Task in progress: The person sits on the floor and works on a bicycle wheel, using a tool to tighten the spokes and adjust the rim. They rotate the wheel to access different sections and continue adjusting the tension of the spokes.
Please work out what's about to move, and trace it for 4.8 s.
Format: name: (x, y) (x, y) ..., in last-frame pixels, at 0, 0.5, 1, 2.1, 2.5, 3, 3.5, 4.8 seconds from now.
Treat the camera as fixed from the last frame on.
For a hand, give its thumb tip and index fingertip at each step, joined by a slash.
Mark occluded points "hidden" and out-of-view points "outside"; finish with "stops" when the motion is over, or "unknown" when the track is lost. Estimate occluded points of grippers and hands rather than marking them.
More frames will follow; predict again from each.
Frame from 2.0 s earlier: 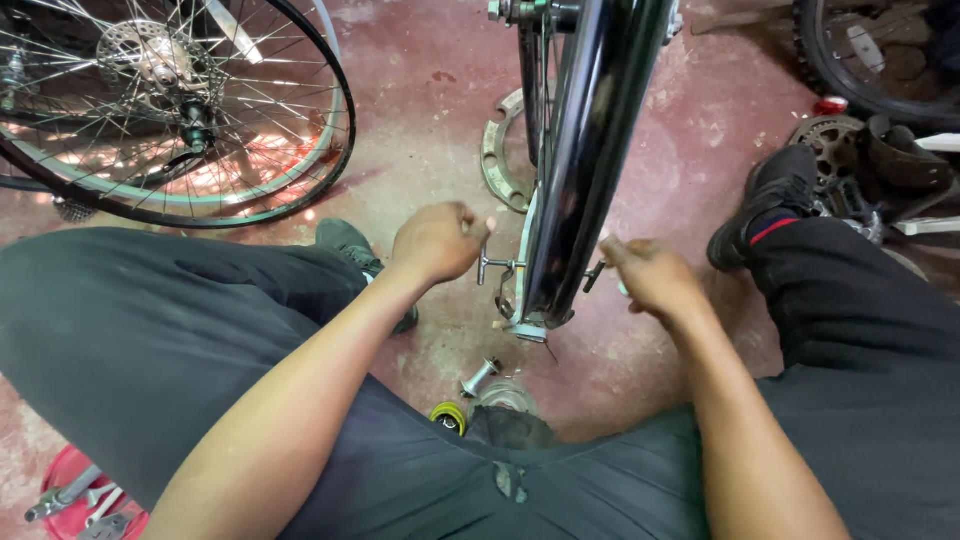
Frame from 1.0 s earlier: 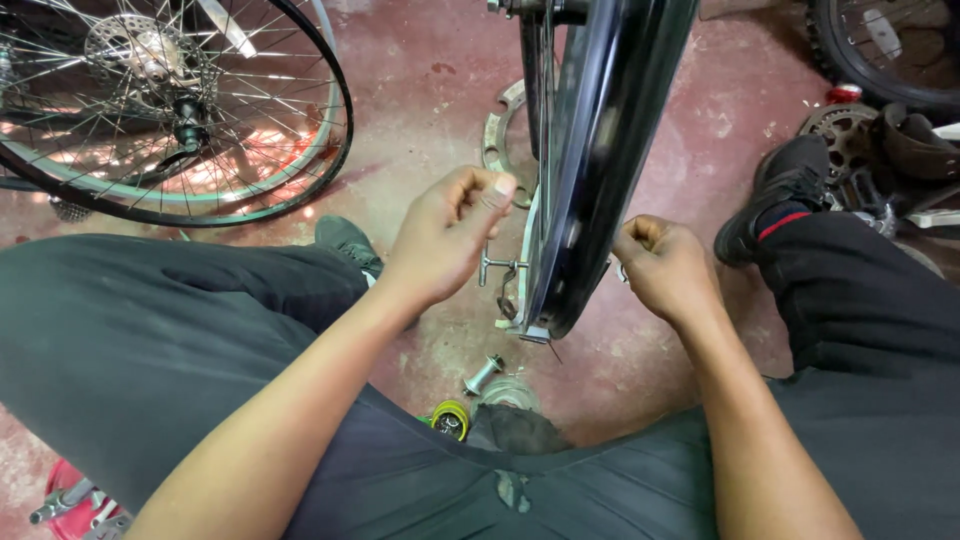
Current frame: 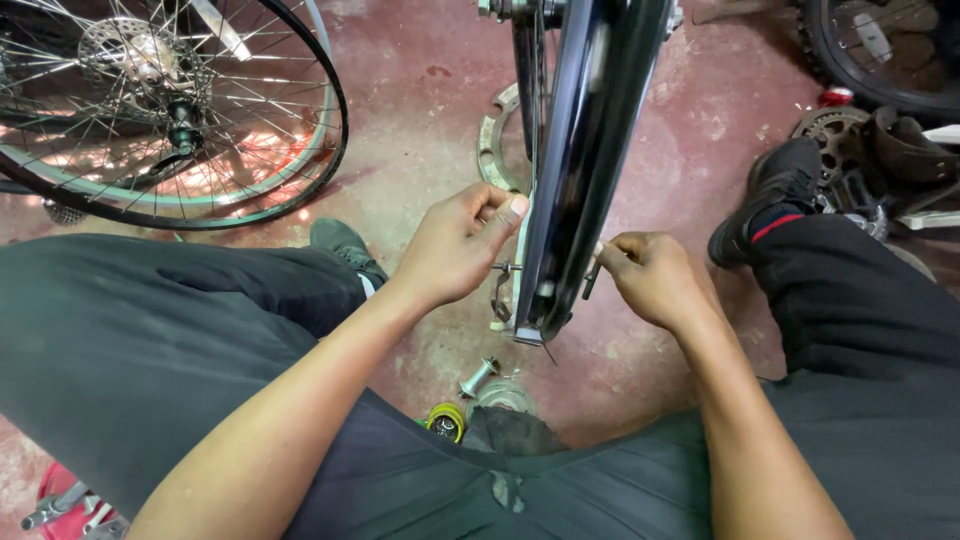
left hand: (516, 205)/(516, 213) (506, 197)/(511, 215) (510, 193)/(509, 208) (520, 200)/(526, 218) (506, 176)/(527, 202) (489, 165)/(516, 178) (505, 181)/(508, 200) (513, 207)/(523, 199)
right hand: (606, 257)/(606, 275) (608, 252)/(609, 276) (610, 243)/(613, 270) (625, 215)/(615, 238) (606, 229)/(597, 219) (608, 239)/(598, 221) (598, 241)/(591, 228) (603, 243)/(595, 238)

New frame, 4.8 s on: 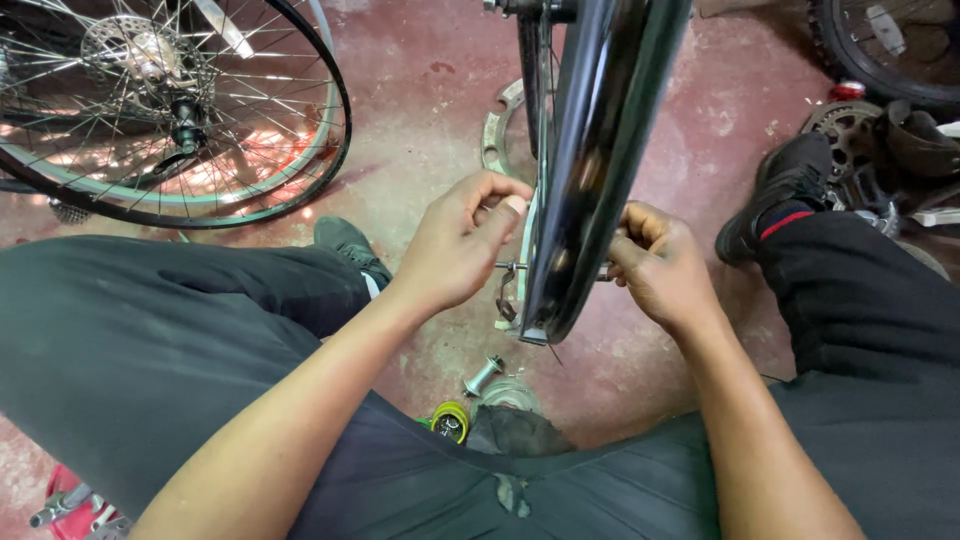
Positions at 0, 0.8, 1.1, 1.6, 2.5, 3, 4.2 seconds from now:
black bicycle wheel without tire: (600, 147) (585, 149) (587, 147) (599, 142) (596, 149) (616, 157) (629, 133)
small round silver spoke wrench: hidden (603, 250) (603, 250) hidden hidden hidden (567, 248)
left hand: (516, 207)/(527, 199) (530, 220)/(550, 227) (553, 215)/(555, 223) (543, 220)/(545, 230) (531, 235)/(548, 232) (540, 235)/(554, 227) (533, 226)/(542, 223)
right hand: (608, 243)/(600, 238) (609, 248)/(592, 231) (608, 247)/(591, 233) (609, 247)/(595, 241) (557, 272)/(563, 265) (552, 266)/(559, 252) (569, 250)/(587, 228)

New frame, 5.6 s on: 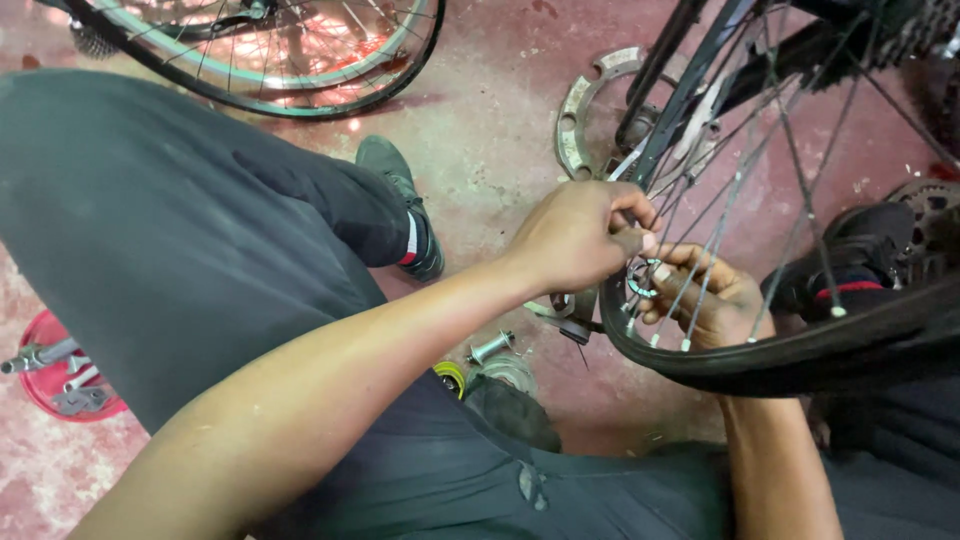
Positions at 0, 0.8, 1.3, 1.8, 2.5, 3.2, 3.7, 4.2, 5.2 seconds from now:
black bicycle wheel without tire: (780, 187) (781, 211) (742, 186) (687, 167) (687, 161) (691, 174) (683, 169) (701, 170) (796, 155)
small round silver spoke wrench: (643, 278) (675, 275) hidden hidden hidden hidden hidden hidden (708, 269)
left hand: (635, 243)/(646, 237) (629, 248)/(640, 244) (624, 238)/(638, 230) (629, 237)/(637, 246) (632, 252)/(635, 254) (610, 254)/(611, 272) (619, 261)/(609, 265) (621, 246)/(633, 245) (715, 287)/(691, 294)
right hand: (659, 276)/(654, 255) (704, 274)/(692, 244) (651, 277)/(669, 260) (625, 286)/(647, 289) (609, 300)/(628, 301) (647, 291)/(657, 299) (628, 290)/(634, 302) (710, 253)/(720, 236) (717, 264)/(726, 247)

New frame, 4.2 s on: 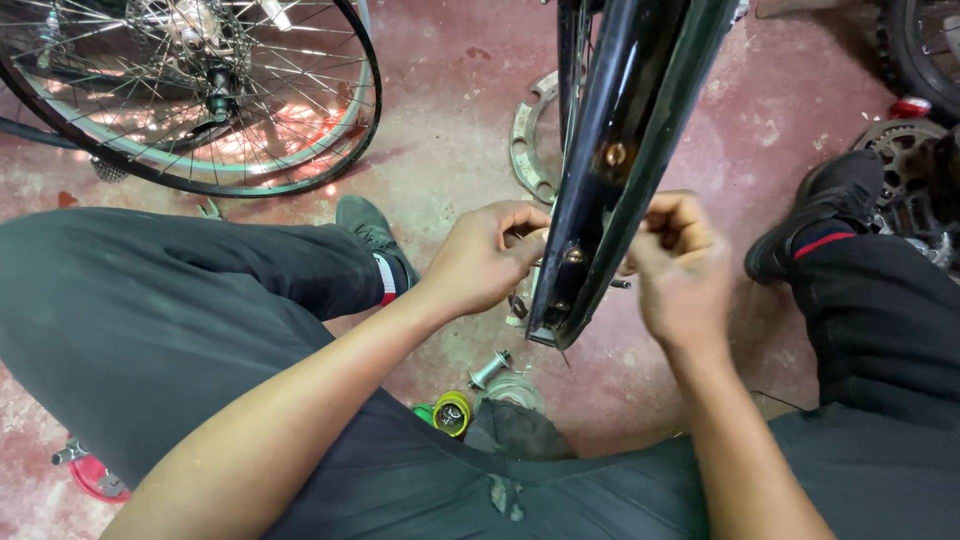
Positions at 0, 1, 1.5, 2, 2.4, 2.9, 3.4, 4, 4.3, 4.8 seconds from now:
black bicycle wheel without tire: (618, 153) (623, 131) (618, 145) (618, 145) (618, 145) (603, 137) (605, 147) (621, 158) stops
left hand: (543, 242)/(557, 238) (488, 267)/(482, 277) unknown
right hand: (627, 229)/(631, 212) (641, 238)/(645, 220) (645, 235)/(653, 220) (638, 242)/(645, 229) (629, 249)/(632, 234) (630, 252)/(627, 229) (626, 248)/(623, 229) (621, 250)/(614, 234) (624, 246)/(617, 236) (628, 247)/(622, 235)

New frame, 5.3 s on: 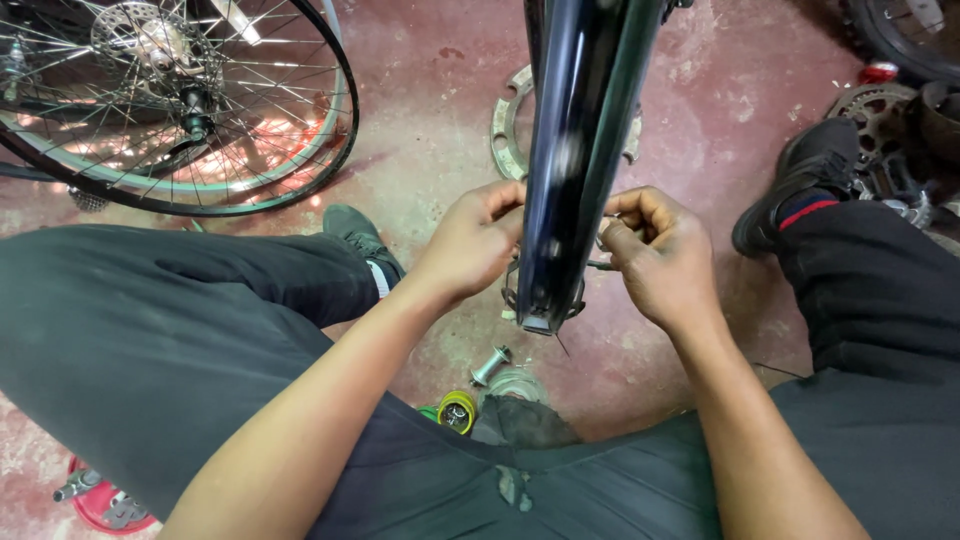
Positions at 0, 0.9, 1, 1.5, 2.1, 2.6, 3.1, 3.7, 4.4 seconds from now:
black bicycle wheel without tire: (578, 147) (578, 141) (577, 140) (570, 141) (585, 143) (557, 138) (556, 134) (555, 126) (520, 132)
small round silver spoke wrench: (605, 235) (603, 237) (602, 236) (599, 239) hidden hidden hidden hidden (543, 246)
left hand: (526, 217)/(551, 215) (539, 192)/(552, 209) (536, 194)/(549, 209) (533, 203)/(552, 205) (537, 222)/(552, 220) (546, 224)/(543, 224) (548, 229)/(543, 228) (549, 256)/(547, 253) (557, 246)/(547, 234)
right hand: (609, 230)/(601, 213) (604, 234)/(596, 219) (604, 234)/(596, 220) (601, 236)/(594, 222) (596, 243)/(588, 233) (555, 260)/(559, 250) (547, 264)/(553, 252) (538, 269)/(550, 251) (557, 256)/(552, 238)

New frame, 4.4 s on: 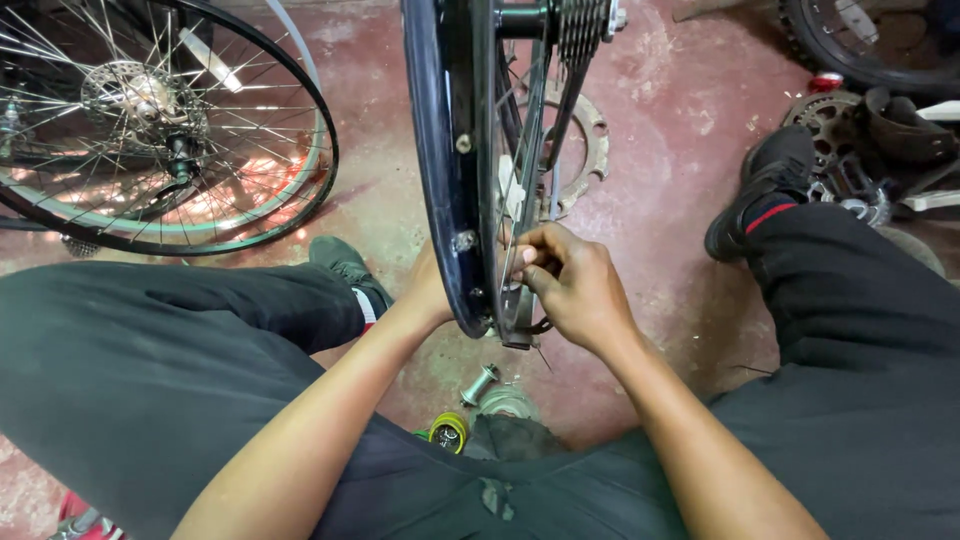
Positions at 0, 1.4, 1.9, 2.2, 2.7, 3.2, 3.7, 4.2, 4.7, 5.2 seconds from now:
black bicycle wheel without tire: (477, 158) (512, 157) (520, 161) (528, 160) (514, 160) (513, 162) (518, 162) (525, 157) (513, 157) (517, 156)
small round silver spoke wrench: (510, 261) (551, 244) hidden hidden hidden hidden hidden (574, 222) (546, 248) hidden
left hand: (522, 261)/(515, 250) (498, 227)/(517, 232) (518, 239)/(513, 236) (514, 243)/(518, 241) (509, 252)/(507, 251) (503, 251)/(503, 251) (511, 244)/(509, 249) (519, 243)/(522, 246) (486, 215)/(496, 228) (508, 245)/(511, 239)
right hand: (524, 269)/(518, 253) (554, 248)/(558, 229) (527, 263)/(529, 247) (507, 279)/(517, 262) (515, 283)/(522, 267) (520, 287)/(534, 291) (510, 285)/(516, 280) (560, 233)/(573, 212) (529, 254)/(539, 233) (516, 282)/(521, 267)

